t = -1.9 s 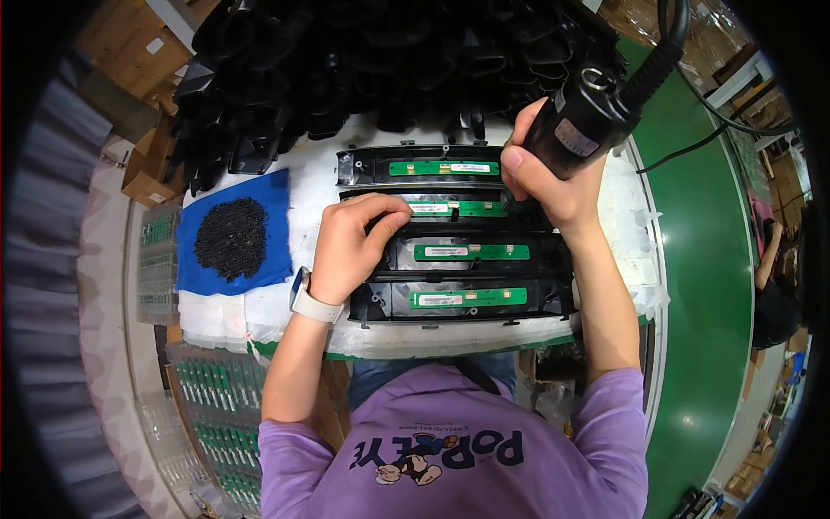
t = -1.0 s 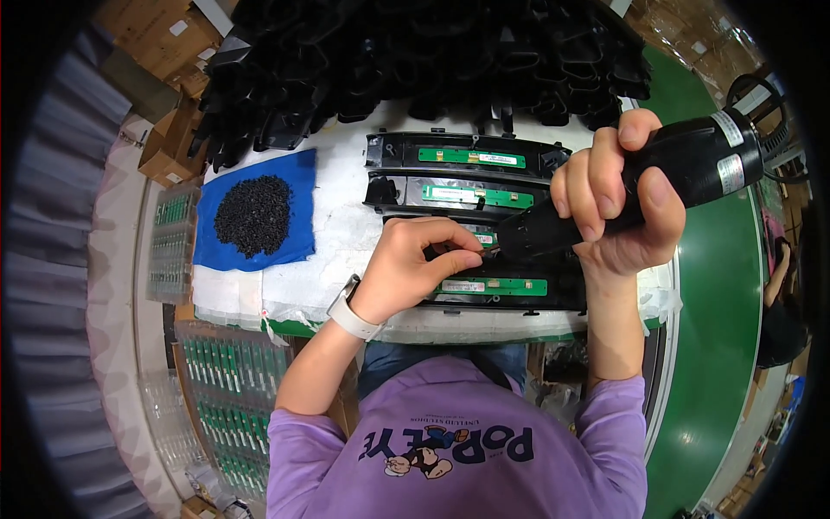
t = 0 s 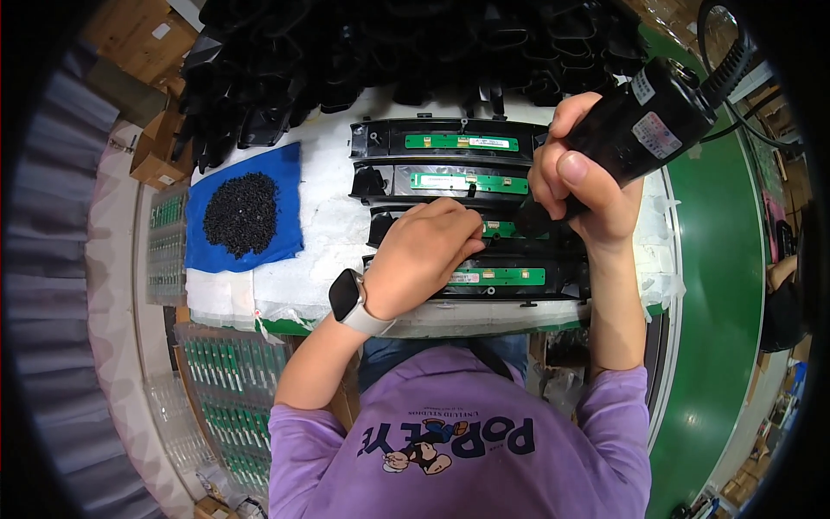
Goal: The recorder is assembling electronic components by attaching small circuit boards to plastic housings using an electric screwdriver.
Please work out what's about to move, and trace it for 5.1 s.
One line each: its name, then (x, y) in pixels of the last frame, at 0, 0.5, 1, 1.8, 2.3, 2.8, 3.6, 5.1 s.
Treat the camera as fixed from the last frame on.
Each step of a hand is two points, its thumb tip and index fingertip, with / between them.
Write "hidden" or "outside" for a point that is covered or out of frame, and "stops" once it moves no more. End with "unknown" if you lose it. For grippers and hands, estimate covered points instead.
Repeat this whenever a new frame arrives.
black electric screwdriver: (616, 143) (604, 155) (625, 179) (621, 222) (597, 187) (569, 179) (565, 178) (569, 228)
left hand: (478, 244)/(471, 234) (475, 245)/(471, 233) (471, 233)/(463, 225) (443, 241)/(445, 240) (339, 198)/(311, 176) (249, 207)/(240, 209) (250, 190)/(254, 185) (397, 252)/(407, 239)
right hand: (562, 155)/(554, 128) (526, 199)/(536, 173) (573, 219)/(571, 157) (709, 238)/(668, 141) (560, 210)/(553, 149) (482, 207)/(500, 170) (474, 220)/(482, 180) (678, 215)/(629, 115)

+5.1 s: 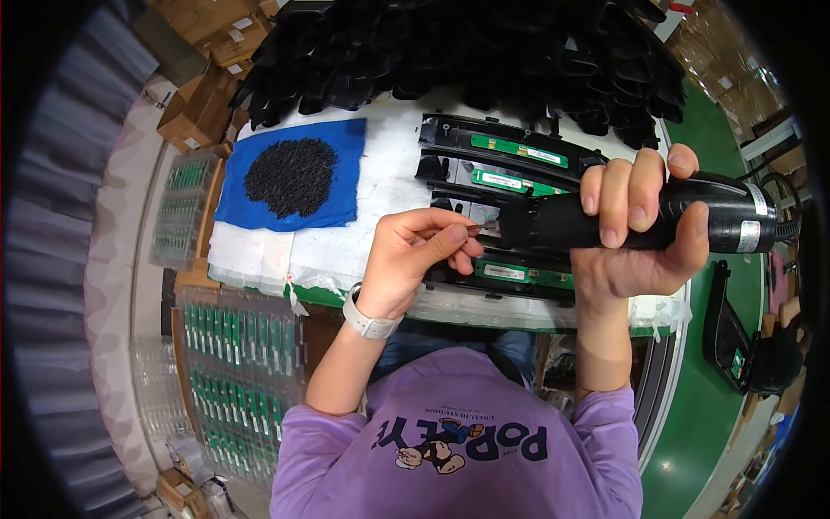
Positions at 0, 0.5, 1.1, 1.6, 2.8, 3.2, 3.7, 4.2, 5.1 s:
black electric screwdriver: (635, 215) (619, 176) (572, 156) (546, 151) (698, 218) (695, 216) (692, 214) (679, 202) (671, 270)
left hand: (462, 232)/(471, 223) (430, 223)/(434, 212) (424, 215)/(429, 207) (436, 206)/(444, 201) (311, 180)/(280, 173) (287, 168)/(277, 173) (286, 168)/(276, 177) (300, 162)/(294, 165) (502, 285)/(503, 272)
right hand: (710, 213)/(683, 141) (609, 162)/(595, 121) (501, 168)/(517, 149) (468, 183)/(483, 148) (679, 218)/(671, 185) unknown

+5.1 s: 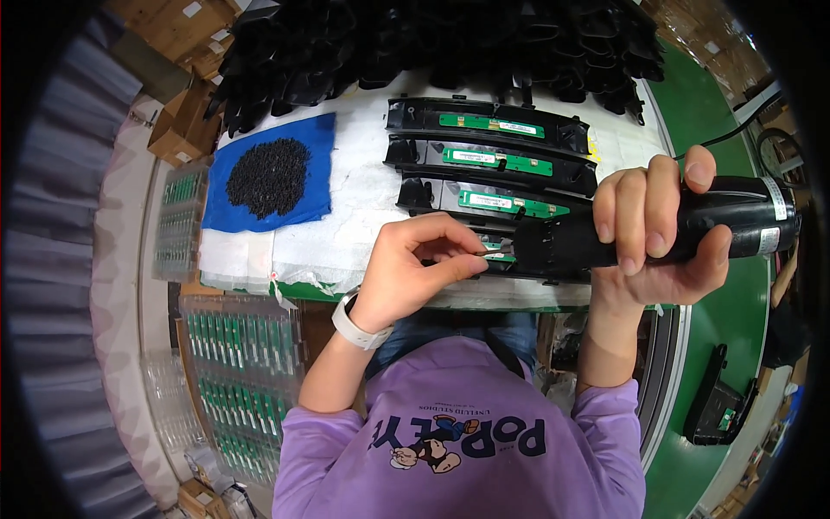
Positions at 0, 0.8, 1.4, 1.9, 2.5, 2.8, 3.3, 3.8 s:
black electric screwdriver: (655, 228) (673, 211) (664, 210) (637, 221) (660, 234) (648, 229) (630, 225) (607, 252)
left hand: (478, 264)/(478, 250) (460, 250)/(478, 239) (468, 264)/(490, 249) (468, 261)/(490, 249) (495, 253)/(503, 243) (490, 262)/(495, 246) (479, 274)/(482, 255) (287, 178)/(263, 177)
right hand: (738, 250)/(704, 162) (700, 214)/(666, 153) (632, 218)/(629, 171) (552, 256)/(557, 204) (741, 241)/(712, 178) (730, 226)/(701, 170) (714, 212)/(675, 153) (567, 281)/(565, 202)

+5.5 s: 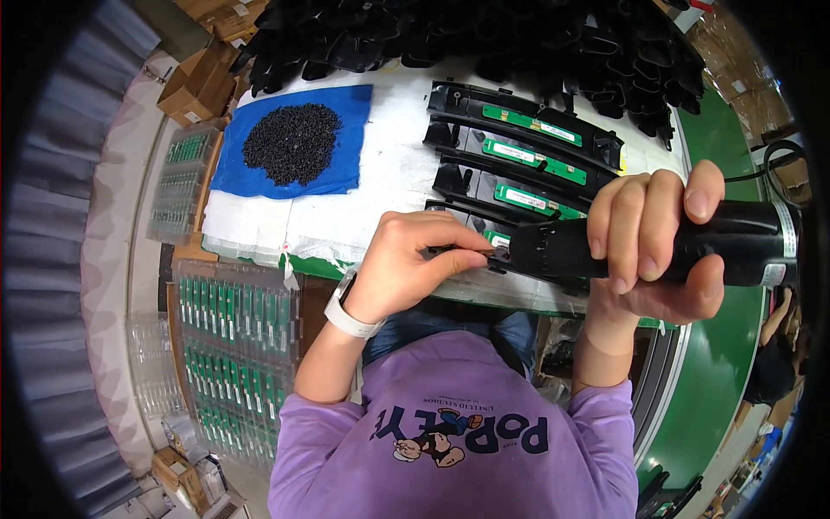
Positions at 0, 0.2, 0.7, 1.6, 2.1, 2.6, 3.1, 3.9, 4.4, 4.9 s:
black electric screwdriver: (648, 245) (646, 220) (644, 211) (592, 196) (590, 203) (656, 236) (673, 257) (717, 279) (708, 274) (708, 271)
left hand: (474, 256)/(478, 246) (474, 259)/(476, 248) (442, 228)/(441, 217) (435, 202)/(448, 199) (441, 212)/(447, 203) (472, 261)/(482, 248) (500, 288)/(508, 263) (521, 294)/(519, 254) (520, 294)/(523, 257) (517, 286)/(523, 259)
right hand: (719, 288)/(701, 202) (705, 208)/(672, 152) (671, 226)/(631, 152) (463, 245)/(495, 194) (469, 251)/(505, 207) (748, 263)/(727, 184) (730, 275)/(707, 199) (708, 297)/(704, 240) (675, 290)/(681, 250) (673, 284)/(675, 244)

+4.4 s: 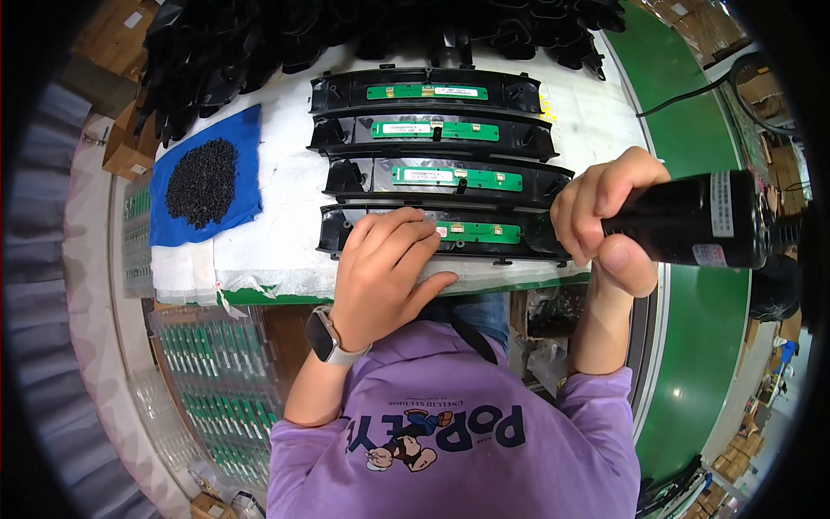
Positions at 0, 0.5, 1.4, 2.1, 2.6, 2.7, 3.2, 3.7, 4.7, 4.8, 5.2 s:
black electric screwdriver: (659, 222) (657, 220) (633, 166) (637, 194) stops
black housing with circuit board: (425, 92) (425, 92) (425, 92) (415, 124) (478, 172) (563, 182) (724, 361) hidden hidden hidden hidden
black housing with circuit board: (432, 131) (432, 131) (432, 131) (411, 149) (467, 173) (556, 189) (719, 357) hidden hidden hidden hidden
black housing with circuit board: (450, 178) (450, 178) (450, 178) (424, 182) (451, 182) (541, 195) (715, 347) hidden hidden hidden hidden
black housing with circuit board: (450, 232) (450, 232) (450, 232) (447, 212) (421, 177) (503, 182) (708, 333) hidden hidden hidden hidden
left hand: (448, 279)/(438, 240) (442, 272)/(439, 242) (442, 318)/(469, 283) (457, 235)/(480, 231) (478, 292)/(443, 230) (539, 325)/(512, 241) (696, 352)/(709, 327) (547, 223)/(556, 209) (427, 189)/(434, 182) (425, 187)/(430, 182) (420, 184)/(427, 178)
right hand: (610, 254)/(615, 196) (604, 246)/(604, 189) (628, 189)/(651, 162) (498, 196)/(486, 135) (494, 297)/(505, 213) (538, 333)/(583, 259) (698, 361)/(710, 359) (691, 299)/(715, 288) outside outside outside

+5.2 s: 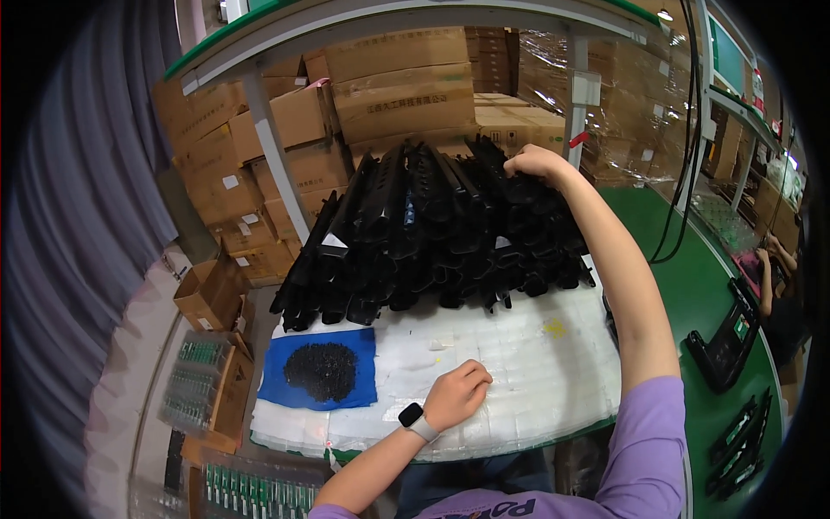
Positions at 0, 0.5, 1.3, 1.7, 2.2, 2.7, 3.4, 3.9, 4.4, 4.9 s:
black housing with round holes: hidden (564, 193) (502, 362) (497, 363) (496, 354) stops
black housing with round holes: hidden (554, 213) (502, 418) (497, 390) (500, 381) stops
left hand: (484, 385)/(488, 382) (472, 369)/(472, 358) (394, 332)/(406, 329) (463, 381)/(456, 369) (458, 373)/(453, 364) (458, 374)/(454, 367) (483, 352)/(488, 347) (474, 384)/(476, 376) (478, 395)/(481, 375) (481, 400)/(476, 360)
right hand: (508, 172)/(516, 177) (594, 223)/(605, 222) (538, 400)/(542, 390) (523, 374)/(528, 360) (560, 206)/(560, 198) (532, 192)/(537, 192) (509, 362)/(513, 358) (524, 379)/(520, 370) (538, 362)/(541, 351) (531, 315)/(534, 310)

